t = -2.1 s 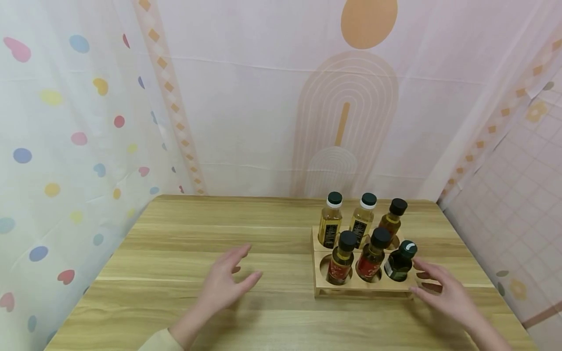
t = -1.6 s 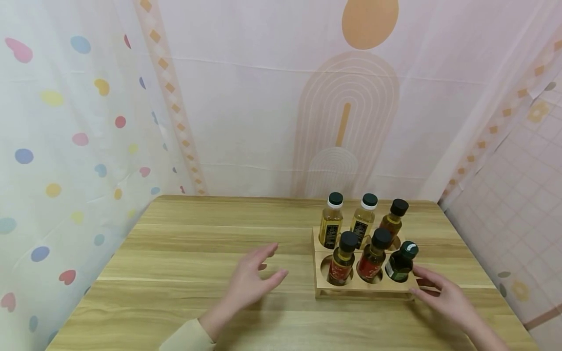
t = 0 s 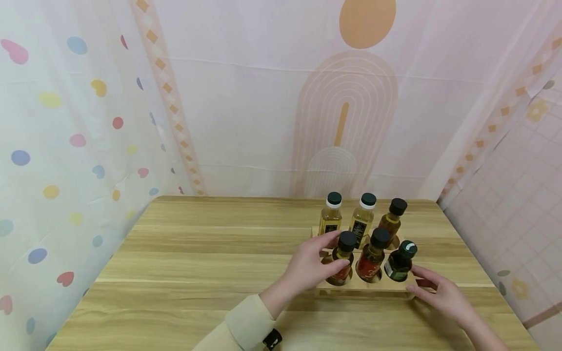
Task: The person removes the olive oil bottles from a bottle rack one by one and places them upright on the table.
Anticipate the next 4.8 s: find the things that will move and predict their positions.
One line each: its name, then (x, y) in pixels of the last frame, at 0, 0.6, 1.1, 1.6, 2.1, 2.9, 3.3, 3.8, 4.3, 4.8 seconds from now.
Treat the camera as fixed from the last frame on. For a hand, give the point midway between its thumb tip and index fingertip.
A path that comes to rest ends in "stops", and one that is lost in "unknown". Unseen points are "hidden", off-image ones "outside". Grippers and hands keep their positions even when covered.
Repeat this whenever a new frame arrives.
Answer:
red-label oil bottle with black cap: (342, 259) (341, 260) (343, 259) (331, 246) (299, 232) (255, 222) (239, 215) (229, 214) stops
left hand: (332, 245) (335, 241) (336, 240) (322, 222) (288, 210) (243, 198) (224, 194) (214, 193) (208, 193) (208, 195)

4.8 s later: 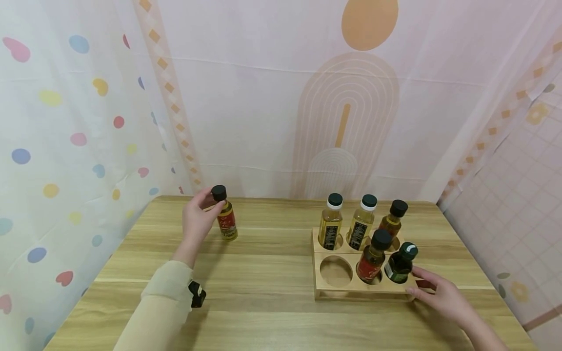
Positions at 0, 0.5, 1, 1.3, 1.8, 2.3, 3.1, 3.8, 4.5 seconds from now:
left hand: (209, 195) (201, 207) (205, 221) (216, 227) (238, 239) (265, 247) (297, 250) (329, 254) (357, 250)

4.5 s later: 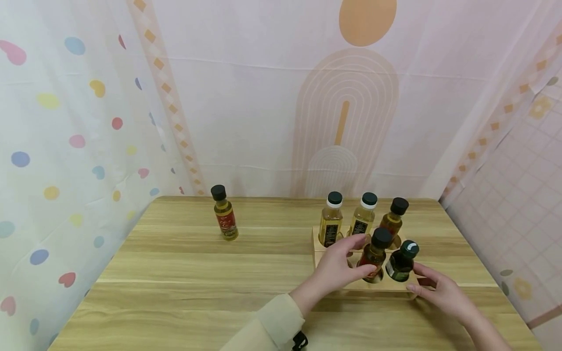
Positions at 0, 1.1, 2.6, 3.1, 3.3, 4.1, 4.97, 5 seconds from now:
red-label oil bottle with black cap: (373, 255) (374, 255) (342, 243) (316, 233) (304, 231) (262, 231) (225, 230) (224, 230)
left hand: (357, 249) (370, 237) (338, 219) (307, 208) (296, 206) (250, 206) (210, 205) (209, 205)

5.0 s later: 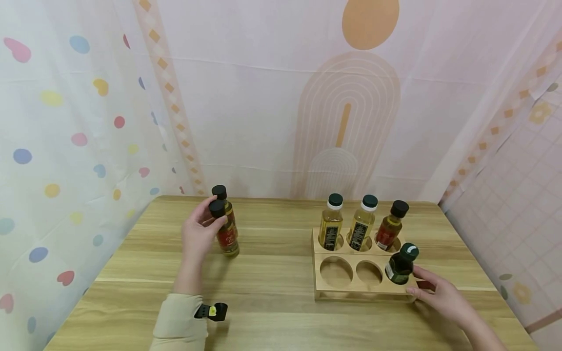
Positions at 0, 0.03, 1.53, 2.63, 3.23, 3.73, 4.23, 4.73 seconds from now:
left hand: (210, 205) (210, 205) (200, 208) (189, 217) (193, 229) (219, 240) (248, 249) (281, 257)

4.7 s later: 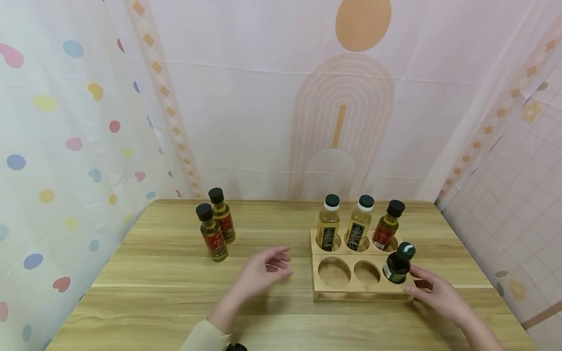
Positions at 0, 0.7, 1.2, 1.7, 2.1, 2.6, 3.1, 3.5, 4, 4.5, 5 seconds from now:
left hand: (279, 259) (319, 267) (340, 272) (359, 270) (374, 265) (385, 257) (391, 256) (393, 253) (394, 252) (393, 251) (395, 243)

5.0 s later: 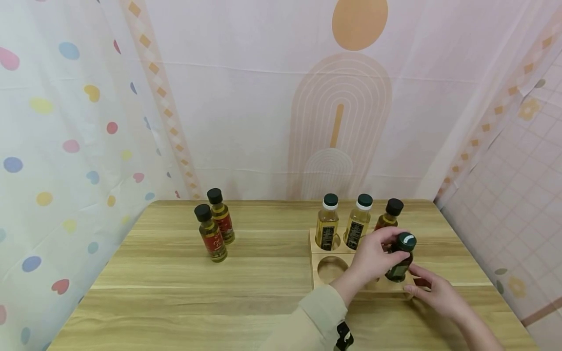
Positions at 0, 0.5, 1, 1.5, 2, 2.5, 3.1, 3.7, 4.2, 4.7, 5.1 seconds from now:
dark green olive oil bottle: (400, 257) (387, 251) (360, 246) (335, 240) (311, 241) (289, 245) (264, 250) (240, 254) (220, 258) (206, 260) (205, 261)
left hand: (394, 242) (381, 235) (353, 229) (326, 224) (302, 224) (279, 229) (253, 234) (228, 239) (206, 242) (193, 244) (191, 245)

